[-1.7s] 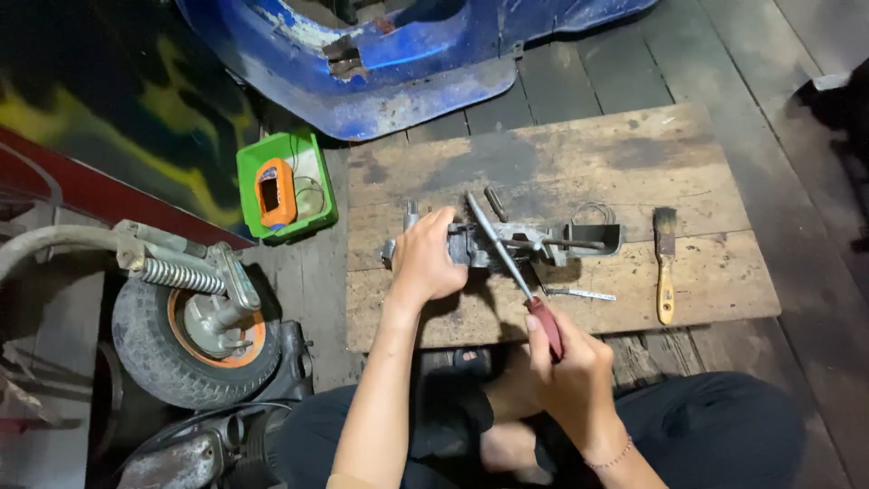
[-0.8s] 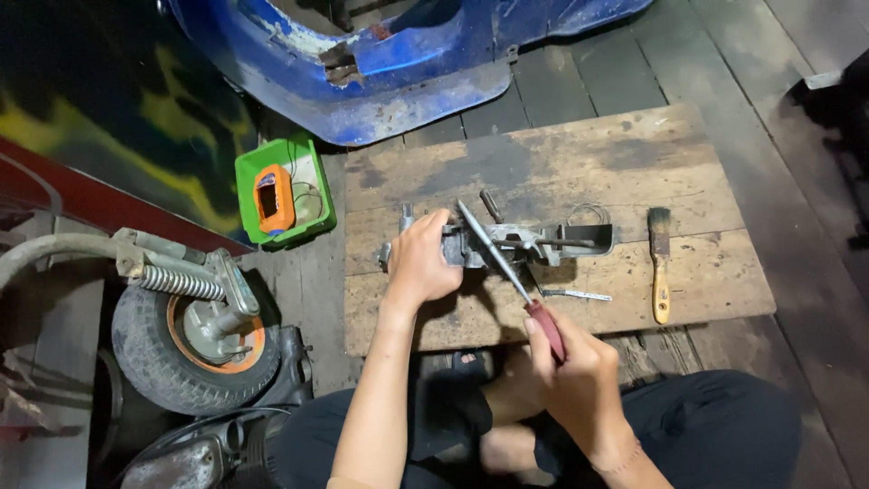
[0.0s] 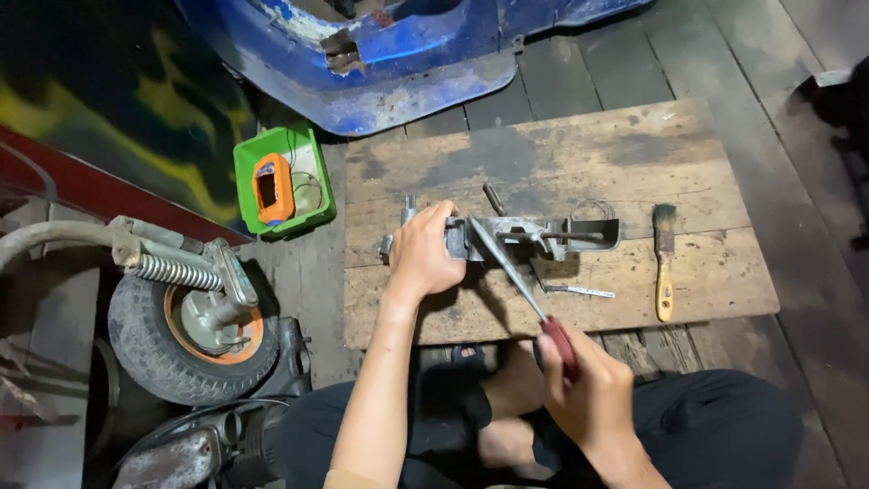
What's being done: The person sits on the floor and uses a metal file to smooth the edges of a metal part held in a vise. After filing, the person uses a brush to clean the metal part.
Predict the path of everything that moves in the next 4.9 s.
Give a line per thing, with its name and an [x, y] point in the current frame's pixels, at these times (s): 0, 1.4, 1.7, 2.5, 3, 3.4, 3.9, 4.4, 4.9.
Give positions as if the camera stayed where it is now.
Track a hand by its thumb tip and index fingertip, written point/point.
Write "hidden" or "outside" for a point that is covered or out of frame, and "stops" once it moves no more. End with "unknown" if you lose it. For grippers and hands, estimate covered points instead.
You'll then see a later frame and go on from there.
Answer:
wire brush with red handle: [528, 299] [521, 295] [535, 322] [541, 320] [535, 325] [538, 319] [536, 314] [532, 289] [531, 287]
right hand: [548, 343]/[549, 321] [538, 344]/[540, 321] [561, 371]/[560, 352] [571, 373]/[567, 353] [563, 380]/[567, 355] [571, 376]/[571, 355] [562, 364]/[560, 341] [551, 334]/[550, 329] [549, 332]/[546, 316]

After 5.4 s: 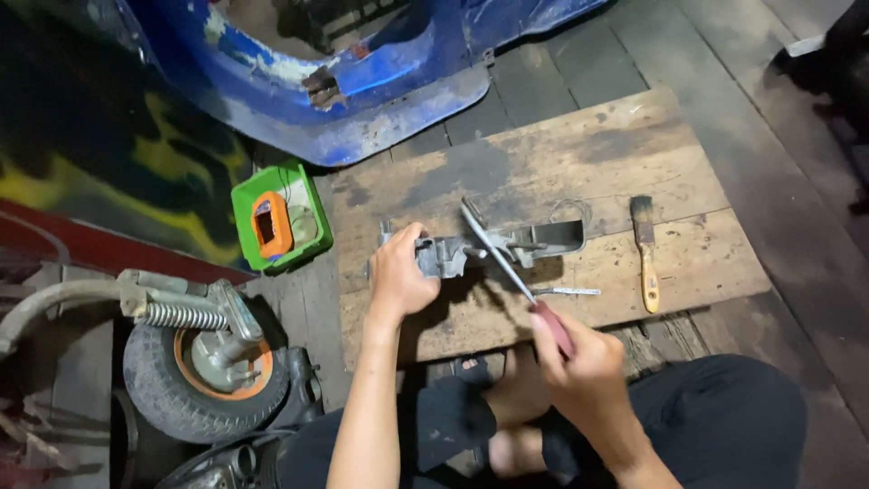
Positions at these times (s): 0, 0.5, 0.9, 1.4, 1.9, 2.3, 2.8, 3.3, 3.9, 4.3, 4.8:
wire brush with red handle: [519, 281] [509, 267] [508, 268] [516, 270] [511, 273] [522, 297] [511, 284] [510, 271] [504, 263] [496, 257] [508, 274]
right hand: [537, 325]/[534, 311] [529, 306]/[527, 294] [533, 305]/[530, 295] [538, 308]/[537, 293] [532, 311]/[527, 305] [540, 342]/[535, 327] [514, 345]/[514, 331] [507, 326]/[506, 340] [512, 320]/[501, 329] [505, 306]/[492, 310] [532, 311]/[518, 316]

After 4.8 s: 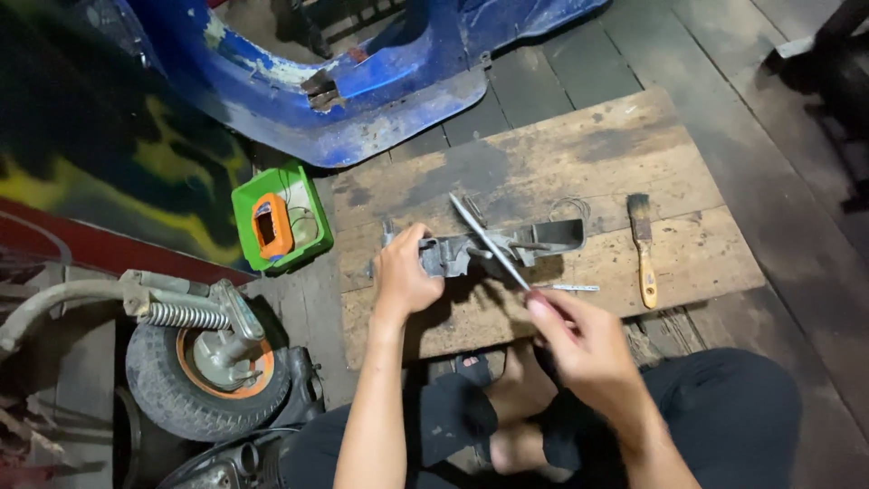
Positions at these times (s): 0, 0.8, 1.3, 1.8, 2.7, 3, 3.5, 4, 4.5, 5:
wire brush with red handle: [511, 270] [529, 274] [522, 264] [569, 293] [569, 286] [546, 253] [541, 248] [539, 248] [541, 249] [547, 251]
grey metal engine casing with studs: [477, 249] [477, 245] [475, 239] [474, 232] [472, 235] [473, 236] [473, 234] stops
left hand: [431, 274]/[429, 249] [429, 276]/[431, 241] [431, 264]/[430, 236] [422, 259]/[426, 231] [420, 261]/[429, 233] [421, 263]/[427, 225] [421, 261]/[427, 223] [419, 257]/[426, 227] [422, 253]/[428, 217] [424, 255]/[426, 200]
right hand: [535, 306]/[520, 312] [545, 322]/[533, 313] [538, 311]/[522, 320] [588, 336]/[568, 338] [584, 334]/[564, 356] [554, 291]/[540, 309] [550, 287]/[541, 310] [546, 285]/[540, 315] [544, 282]/[545, 312] [556, 283]/[542, 309]

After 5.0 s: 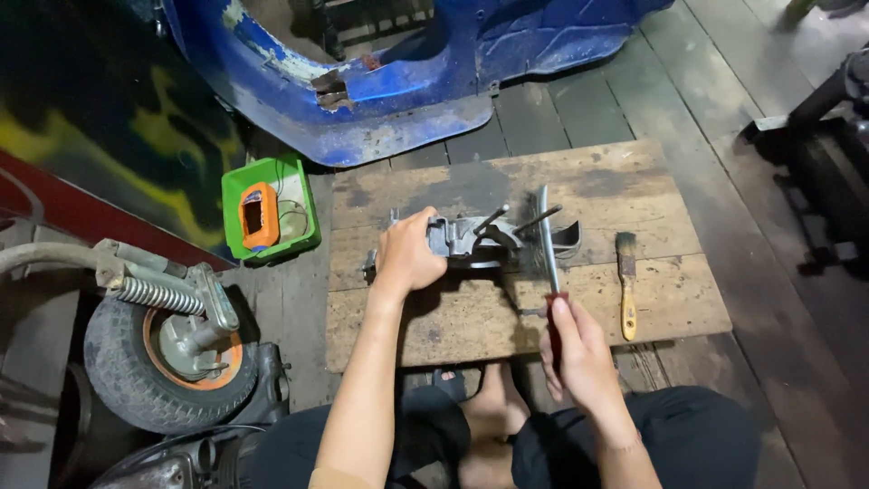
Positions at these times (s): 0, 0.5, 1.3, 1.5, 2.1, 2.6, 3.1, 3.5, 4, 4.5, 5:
wire brush with red handle: [551, 269] [551, 271] [563, 297] [552, 263] [563, 285] [564, 290] [556, 290] [552, 272] [559, 305] [562, 301] [557, 283]
right hand: [557, 300]/[540, 324] [554, 301]/[534, 320] [570, 329]/[547, 347] [556, 298]/[539, 316] [567, 316]/[547, 335] [572, 325]/[553, 344] [565, 322]/[546, 345] [553, 299]/[546, 331] [567, 339]/[555, 365] [565, 330]/[556, 353] [566, 319]/[548, 336]

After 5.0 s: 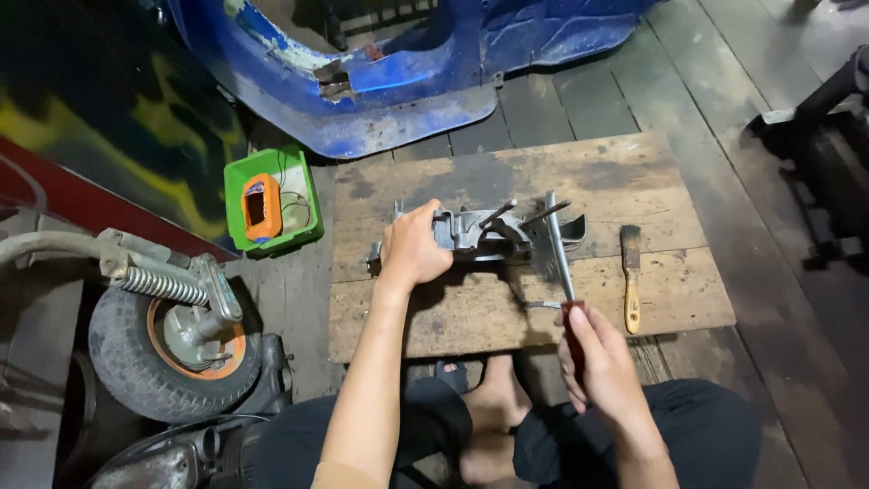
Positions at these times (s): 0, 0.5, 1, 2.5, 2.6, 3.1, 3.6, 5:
wire brush with red handle: [563, 274] [536, 312] [513, 285] [500, 266] [502, 266] [596, 298] [573, 286] [579, 291]
left hand: [435, 254]/[439, 204] [436, 253]/[439, 200] [435, 254]/[441, 201] [434, 255]/[443, 217] [434, 255]/[444, 207] [434, 254]/[441, 223] stops
right hand: [572, 311]/[554, 328] [562, 355]/[545, 357] [530, 329]/[520, 331] [516, 305]/[504, 319] [516, 304]/[505, 320] [611, 331]/[589, 348] [585, 318]/[565, 339] [589, 327]/[574, 347]

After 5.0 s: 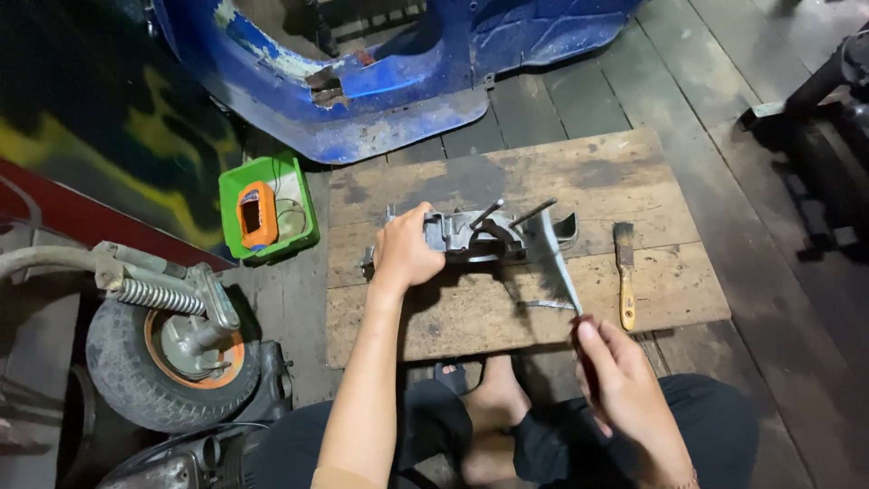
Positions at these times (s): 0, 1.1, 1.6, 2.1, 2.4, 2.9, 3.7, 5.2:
wire brush with red handle: [570, 289] [554, 278] [557, 283] [556, 285] [570, 288] [573, 285] [555, 266] [523, 273]
left hand: [425, 258]/[434, 219] [424, 254]/[429, 204] [428, 255]/[432, 210] [430, 263]/[433, 233] [429, 267]/[434, 238] [427, 269]/[434, 237] [430, 266]/[437, 237] [428, 261]/[434, 217]
right hand: [581, 325]/[567, 345] [564, 314]/[550, 332] [566, 316]/[554, 337] [565, 319]/[560, 340] [582, 325]/[564, 341] [583, 321]/[567, 338] [565, 305]/[549, 317] [534, 315]/[534, 330]

